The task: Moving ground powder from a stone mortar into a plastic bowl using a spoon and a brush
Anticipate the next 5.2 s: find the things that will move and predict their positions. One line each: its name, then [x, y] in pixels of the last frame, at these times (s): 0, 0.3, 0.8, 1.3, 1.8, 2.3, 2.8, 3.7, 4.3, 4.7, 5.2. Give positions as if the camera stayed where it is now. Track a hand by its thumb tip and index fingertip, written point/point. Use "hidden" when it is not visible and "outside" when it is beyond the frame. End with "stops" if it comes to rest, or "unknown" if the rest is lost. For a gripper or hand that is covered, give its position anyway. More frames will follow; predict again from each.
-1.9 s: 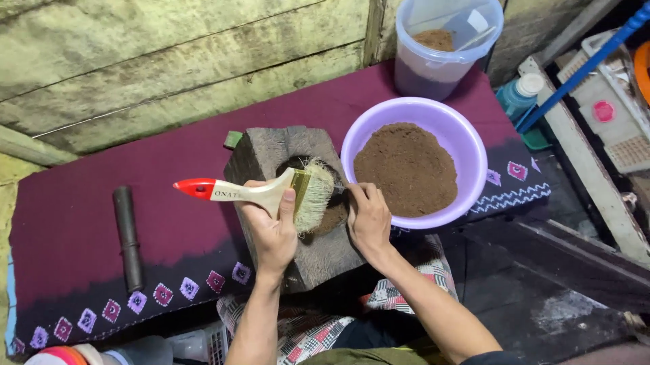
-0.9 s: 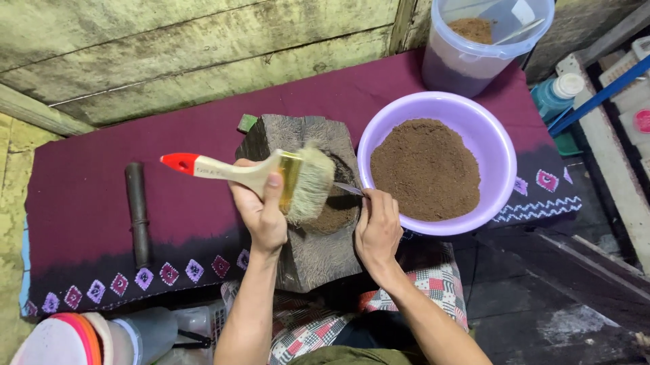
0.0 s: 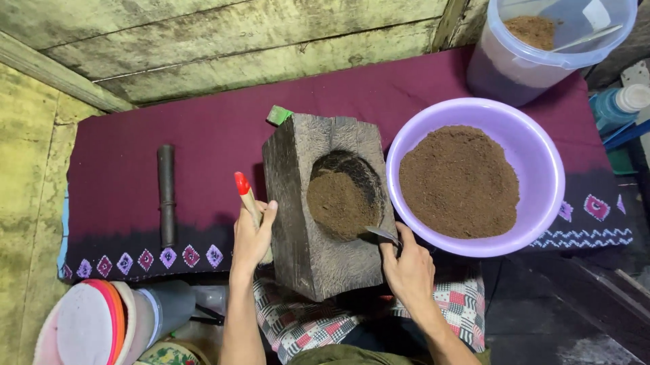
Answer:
paintbrush with red-tipped handle: [252, 206] [255, 193] [261, 187] [255, 175] [263, 172] [271, 202] [215, 197] [198, 202] [203, 201] [223, 194] [259, 192]
metal spoon: [388, 236] [387, 236] [389, 230] [382, 233] [380, 234] [418, 168] [367, 102] [356, 106] [358, 96] [361, 185] [380, 195]
stone mortar: [330, 206] [331, 205] [333, 205] [328, 200] [331, 200] [331, 183] [290, 189] [274, 194] [276, 193] [296, 188] [325, 187]
green wooden wedge: [279, 116] [279, 116] [279, 116] [279, 116] [279, 116] [279, 116] [340, 143] [329, 101] [324, 99] [344, 74] [344, 74]
left hand: [272, 204]/[269, 213] [268, 188]/[269, 209] [272, 184]/[272, 203] [265, 174]/[265, 191] [272, 171]/[271, 192] [309, 204]/[279, 177] [251, 202]/[235, 205] [238, 207]/[212, 212] [239, 208]/[212, 211] [260, 204]/[232, 208] [284, 202]/[266, 204]
right hand: [387, 240]/[395, 223] [362, 235]/[397, 220] [365, 233]/[377, 222] [357, 232]/[371, 230] [359, 235]/[375, 231] [416, 171]/[410, 167] [365, 135]/[375, 123] [374, 135]/[373, 114] [341, 122]/[367, 116] [322, 217]/[354, 210] [346, 221]/[366, 203]

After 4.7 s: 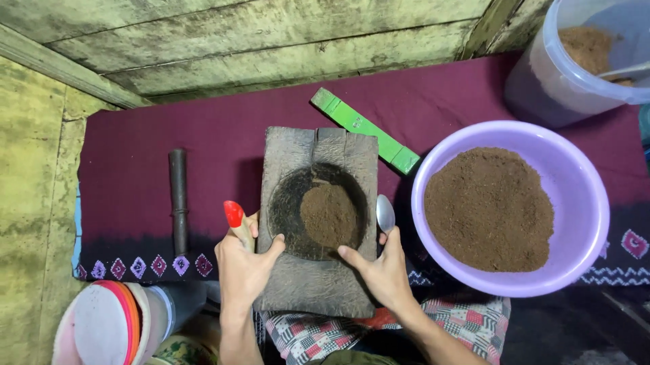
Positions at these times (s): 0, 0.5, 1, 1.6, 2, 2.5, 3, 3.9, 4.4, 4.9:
paintbrush with red-tipped handle: [242, 229] [281, 233] [304, 203] [309, 204] [319, 223] [321, 212] [328, 214] [258, 189] [293, 209] [318, 214]
metal spoon: [386, 217] [407, 231] [419, 220] [413, 223] [410, 229] [398, 236] [396, 236] [354, 244] [384, 256] [392, 260]
stone mortar: [318, 220] [349, 224] [369, 195] [370, 199] [370, 205] [366, 202] [367, 204] [334, 194] [357, 200] [368, 205]
left hand: [280, 238]/[251, 245] [307, 242]/[288, 247] [327, 206]/[324, 200] [327, 210]/[318, 212] [336, 225]/[330, 216] [334, 219]/[332, 207] [336, 222]/[323, 189] [291, 200]/[268, 206] [314, 211]/[305, 217] [330, 224]/[322, 234]
right hand: [343, 250]/[377, 243] [369, 259]/[391, 239] [380, 236]/[413, 208] [384, 235]/[408, 245] [388, 238]/[412, 252] [384, 237]/[388, 237] [396, 239]/[405, 256] [349, 251]/[359, 257] [369, 254]/[384, 264] [380, 256]/[386, 262]

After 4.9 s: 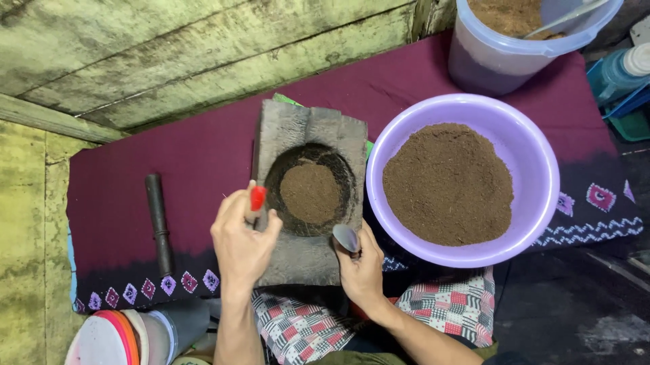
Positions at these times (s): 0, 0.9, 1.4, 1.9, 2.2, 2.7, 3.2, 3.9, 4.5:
paintbrush with red-tipped handle: [255, 206] [263, 214] [257, 211] [247, 228] [270, 280] [249, 261] [265, 217] [257, 244] [265, 230]
metal spoon: [347, 241] [511, 264] [540, 268] [532, 264] [453, 234] [314, 170] [316, 172] hidden hidden
stone mortar: [310, 191] [308, 202] [308, 206] [306, 217] [297, 237] [294, 242] [307, 207] stops
left hand: [269, 214]/[261, 223] [281, 212]/[261, 232] [274, 215]/[257, 230] [260, 214]/[250, 238] [277, 258]/[275, 263] [257, 241]/[246, 217] [275, 224]/[247, 198] [271, 220]/[255, 207] [274, 215]/[257, 194]
right hand: [333, 239]/[343, 244] [494, 236]/[522, 279] [486, 250]/[508, 254] [517, 260]/[535, 262] [439, 254]/[460, 227] [340, 175]/[326, 167] [345, 172]/[327, 166] [325, 184]/[319, 184] [329, 197]/[322, 198]

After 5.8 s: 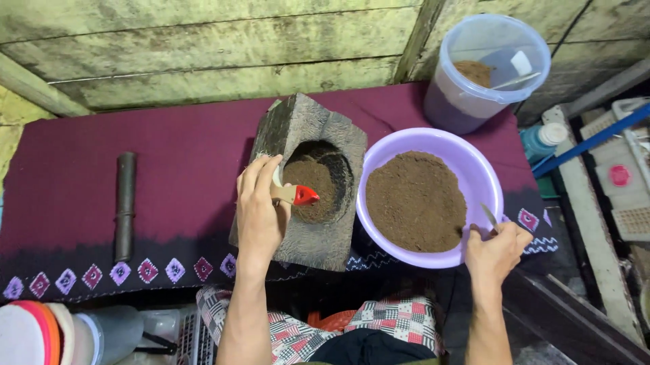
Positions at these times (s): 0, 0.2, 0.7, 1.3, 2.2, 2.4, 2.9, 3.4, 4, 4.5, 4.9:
paintbrush with red-tipped handle: [282, 192] [281, 189] [281, 190] [281, 191] [250, 214] [249, 213] [252, 214] [254, 213] [242, 212] [239, 208] [244, 205]
metal spoon: [491, 218] [492, 232] [489, 240] [417, 231] hidden hidden [386, 211] [387, 212] [389, 207] [382, 202] hidden
stone mortar: [306, 182] [304, 183] [308, 181] [318, 175] [306, 175] [305, 175] [306, 179] [299, 181] [302, 185] [305, 185] [311, 182]
left hand: [280, 192]/[278, 157] [276, 202]/[276, 159] [275, 204]/[277, 159] [288, 179]/[281, 155] [279, 186]/[258, 175] [278, 186]/[259, 174] [279, 186]/[262, 176] [280, 186]/[263, 178] [269, 189]/[255, 174] [271, 186]/[253, 173] [275, 188]/[259, 173]
right hand: [473, 230]/[492, 234] [474, 246]/[488, 252] [476, 238]/[492, 255] [427, 244]/[429, 238] [338, 183]/[336, 172] [340, 192]/[337, 179] [341, 194]/[338, 189] [341, 195]/[338, 188] [345, 195]/[336, 186] [339, 196]/[328, 187] [314, 187]/[303, 178]

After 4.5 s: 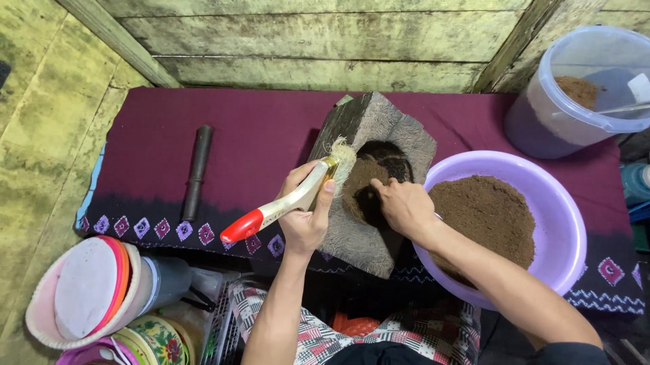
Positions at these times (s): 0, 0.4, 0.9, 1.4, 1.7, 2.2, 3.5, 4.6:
paintbrush with red-tipped handle: [301, 195] [306, 193] [310, 199] [300, 195] [313, 194] [328, 194] [322, 194] [324, 191]
stone mortar: [368, 185] [374, 183] [382, 182] [374, 189] [376, 190] [378, 196] [369, 193] [374, 180]
left hand: [334, 180]/[319, 164] [338, 182]/[325, 165] [340, 184]/[330, 170] [332, 182]/[323, 170] [343, 179]/[337, 170] [354, 185]/[345, 177] [346, 184]/[338, 177] [347, 177]/[337, 168]
right hand: [394, 201]/[383, 190] [369, 188]/[360, 177] [375, 175]/[364, 166] [371, 176]/[359, 170] [374, 192]/[363, 190] [372, 175]/[366, 176] [381, 170]/[374, 166] [374, 173]/[376, 177]

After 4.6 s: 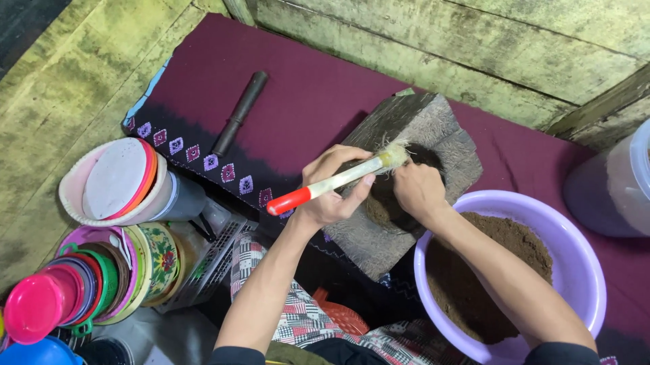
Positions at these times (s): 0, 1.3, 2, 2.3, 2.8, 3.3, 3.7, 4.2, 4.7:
paintbrush with red-tipped handle: [345, 176] [356, 166] [352, 165] [362, 169] [356, 165] [342, 157] stops
stone mortar: [400, 185] [420, 185] [422, 193] [424, 196] [418, 196] [417, 189] [411, 181] [402, 172] [403, 175]
left hand: [374, 172]/[368, 159] [386, 168]/[379, 154] [386, 167]/[378, 155] [392, 171]/[381, 162] [389, 168]/[373, 161] [379, 159]/[357, 149] [376, 155]/[358, 142] stops
right hand: [405, 177]/[406, 182] [401, 188]/[393, 183] [408, 193]/[399, 187] [402, 172]/[396, 162] [411, 179]/[404, 170] [404, 195]/[392, 191] [399, 174]/[390, 163] [401, 178]/[396, 171] [406, 194]/[392, 184]

